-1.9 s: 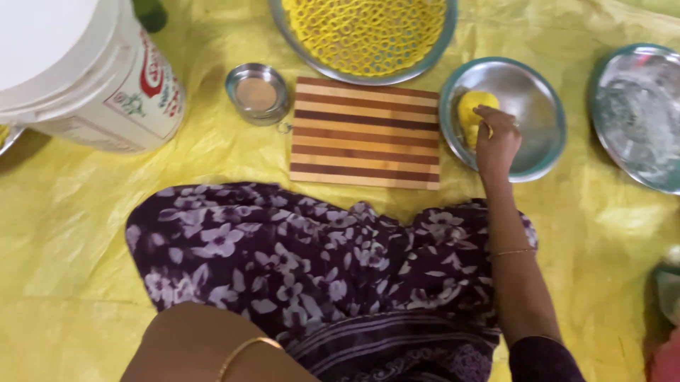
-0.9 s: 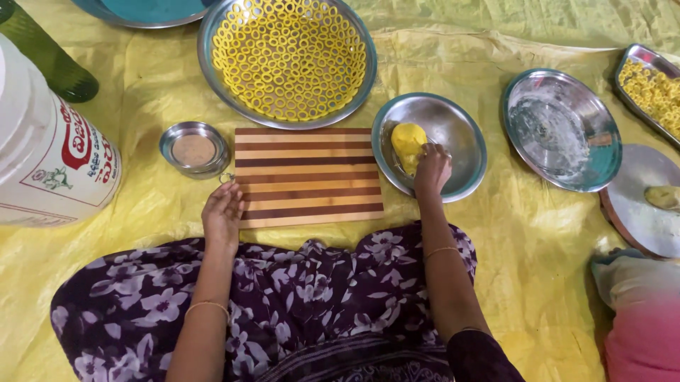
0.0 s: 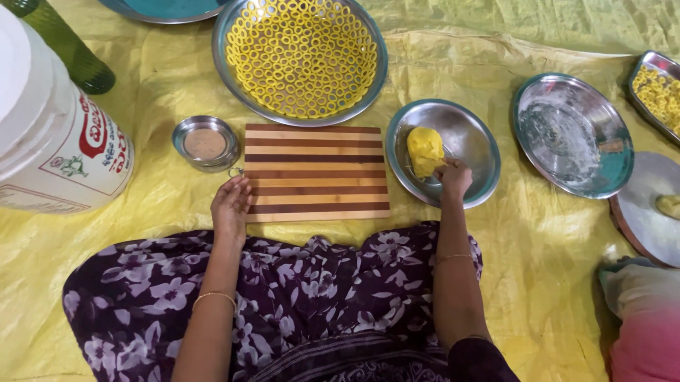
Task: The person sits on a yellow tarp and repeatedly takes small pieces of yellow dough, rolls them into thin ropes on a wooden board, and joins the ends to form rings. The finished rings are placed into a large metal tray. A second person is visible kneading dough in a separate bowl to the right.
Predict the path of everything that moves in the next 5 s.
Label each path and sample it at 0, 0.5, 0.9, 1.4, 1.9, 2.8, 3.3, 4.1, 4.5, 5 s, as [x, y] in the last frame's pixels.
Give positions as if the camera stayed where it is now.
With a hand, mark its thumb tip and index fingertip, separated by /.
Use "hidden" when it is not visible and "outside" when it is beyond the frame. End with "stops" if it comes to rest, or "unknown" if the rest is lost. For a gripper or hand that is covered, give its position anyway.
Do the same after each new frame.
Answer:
small yellow dough piece: [439, 171] [442, 174] hidden hidden hidden [341, 186] [343, 179] hidden hidden hidden
left hand: [237, 186]/[238, 179] [239, 185]/[240, 178] [237, 187]/[238, 179] [237, 185]/[238, 178] [235, 186]/[238, 178] [268, 199]/[257, 175] [266, 206]/[251, 171] stops
right hand: [443, 166]/[446, 159] [446, 160]/[445, 162] [440, 171]/[443, 168] [449, 170]/[447, 171] [401, 159]/[404, 165] [348, 182]/[347, 181] [355, 195]/[353, 181] [298, 166]/[319, 143] [290, 177]/[306, 151] [301, 167]/[319, 143]

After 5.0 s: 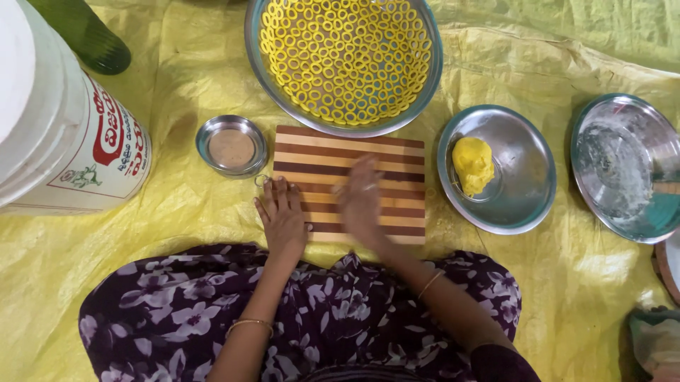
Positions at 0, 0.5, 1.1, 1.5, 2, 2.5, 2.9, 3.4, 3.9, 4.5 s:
small yellow dough piece: hidden [381, 175] [386, 177] [379, 197] [369, 224] [386, 176] [388, 179] [390, 183] [392, 188] [385, 179]
right hand: [343, 183]/[366, 158] [382, 157]/[408, 138] [390, 155]/[414, 134] [348, 176]/[366, 150] [323, 195]/[337, 166] [387, 159]/[409, 139] [342, 184]/[360, 159] [343, 189]/[361, 163] [393, 156]/[415, 136] [386, 162]/[406, 139]

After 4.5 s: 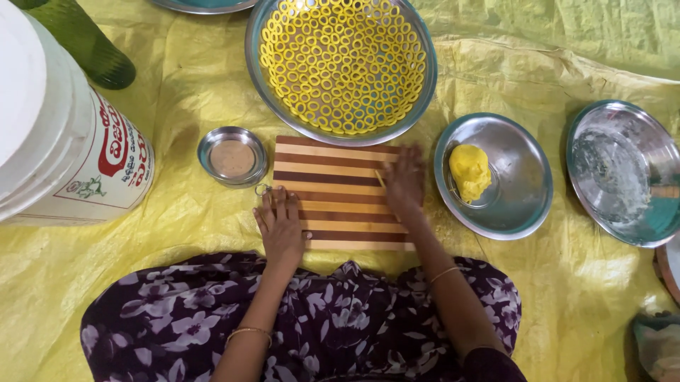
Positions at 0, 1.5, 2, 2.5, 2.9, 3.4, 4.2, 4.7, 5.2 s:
small yellow dough piece: [381, 181] [392, 187] [386, 185] [380, 183] [375, 182] [381, 182] [355, 220] [355, 218] [336, 230]
left hand: [308, 234]/[291, 194] [305, 232]/[288, 193] [305, 232]/[288, 192] [304, 231]/[288, 192] [303, 232]/[288, 194] [321, 227]/[314, 206] [342, 242]/[340, 228] [334, 239]/[336, 234] [322, 229]/[324, 218]
right hand: [382, 165]/[401, 142] [393, 157]/[411, 137] [343, 185]/[353, 158] [327, 205]/[337, 174] [383, 162]/[401, 144] [391, 186]/[387, 175] [368, 223]/[368, 200] [367, 226]/[370, 197] [343, 244]/[346, 210]

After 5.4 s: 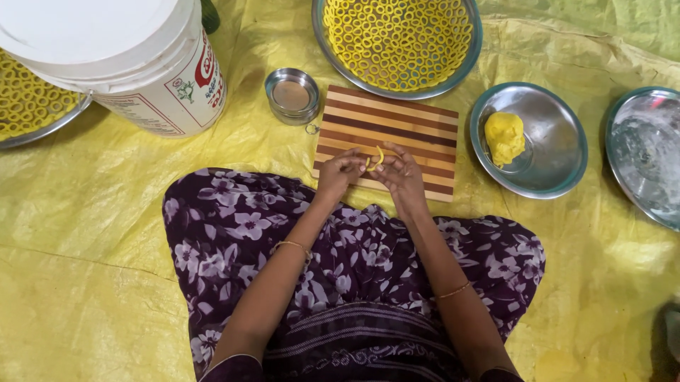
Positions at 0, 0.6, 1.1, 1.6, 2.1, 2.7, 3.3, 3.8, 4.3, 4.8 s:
small yellow dough piece: [375, 164] [377, 165] [377, 165] [378, 165] [378, 164] [371, 162] [367, 161] [371, 159] [422, 111] [415, 89]
left hand: [363, 168]/[366, 164] [364, 168]/[366, 163] [365, 167]/[366, 165] [366, 167]/[369, 163] [369, 173]/[371, 163] [365, 164]/[367, 164] [366, 168]/[366, 169] [363, 162]/[365, 157] [353, 149]/[354, 145] [349, 142]/[351, 141]
right hand: [378, 167]/[384, 144] [382, 165]/[388, 144] [382, 166]/[387, 145] [383, 165]/[389, 145] [382, 166]/[389, 144] [419, 164]/[418, 144] [381, 168]/[377, 159] [375, 159]/[373, 153] [430, 112]/[426, 107] [427, 86]/[417, 85]

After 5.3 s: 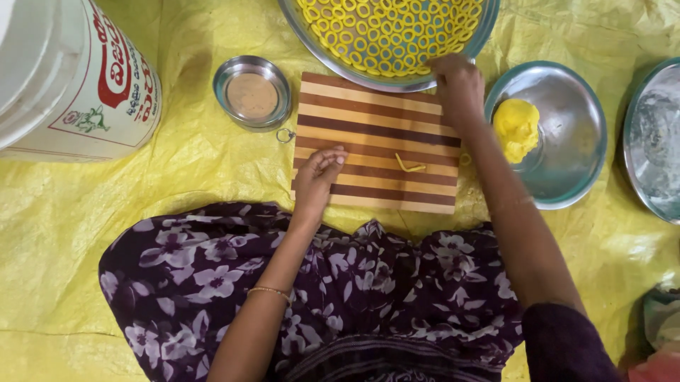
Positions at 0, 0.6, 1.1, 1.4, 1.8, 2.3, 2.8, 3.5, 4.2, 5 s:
short yellow dough rope: [407, 168] [414, 173] [398, 197] [396, 198] [382, 197] [385, 201] [387, 201] [379, 188] [382, 195] [409, 162]
left hand: [343, 159]/[346, 155] [360, 170]/[361, 163] [379, 200]/[387, 194] [379, 207]/[381, 203] [372, 200]/[374, 195] [378, 202]/[381, 192] [380, 206]/[383, 194] [375, 193]/[376, 182] [372, 196]/[375, 188] [365, 175]/[364, 171]
right hand: [438, 81]/[429, 73] [427, 178]/[427, 171] [415, 203]/[410, 189] [417, 204]/[416, 191] [394, 218]/[392, 210] [392, 213]/[392, 203] [394, 212]/[394, 202] [427, 191]/[413, 177] [391, 206]/[386, 192] [419, 167]/[415, 154]

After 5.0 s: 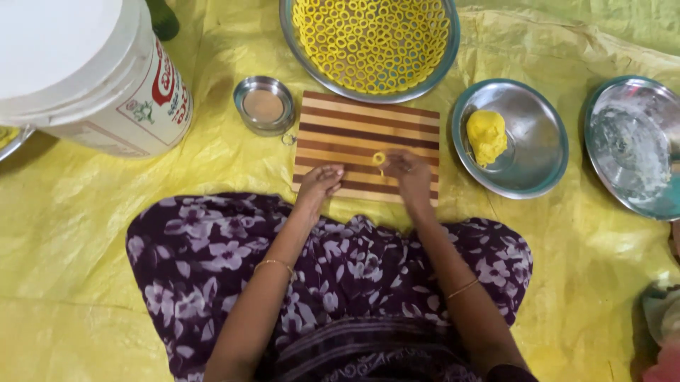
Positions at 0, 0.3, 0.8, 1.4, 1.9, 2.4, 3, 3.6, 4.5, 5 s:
short yellow dough rope: [379, 158] [403, 91] [385, 85] hidden hidden hidden hidden hidden hidden hidden
tiny yellow dough scrap: [381, 172] [381, 172] [381, 172] [381, 172] [429, 160] hidden hidden hidden hidden hidden
left hand: [343, 172]/[343, 170] [337, 167]/[337, 163] [333, 162]/[336, 160] [337, 165]/[338, 162] [338, 179]/[340, 174] [341, 183]/[342, 180] [337, 186]/[338, 182] [336, 186]/[337, 183] [334, 187]/[336, 183] [328, 174]/[330, 172]
right hand: [388, 163]/[384, 152] [411, 95]/[408, 87] [389, 102]/[384, 90] [392, 130]/[388, 127] [440, 162]/[438, 157] [496, 171]/[508, 168] [508, 167]/[507, 169] [499, 168]/[504, 168] [505, 174]/[506, 175] [456, 164]/[458, 155]

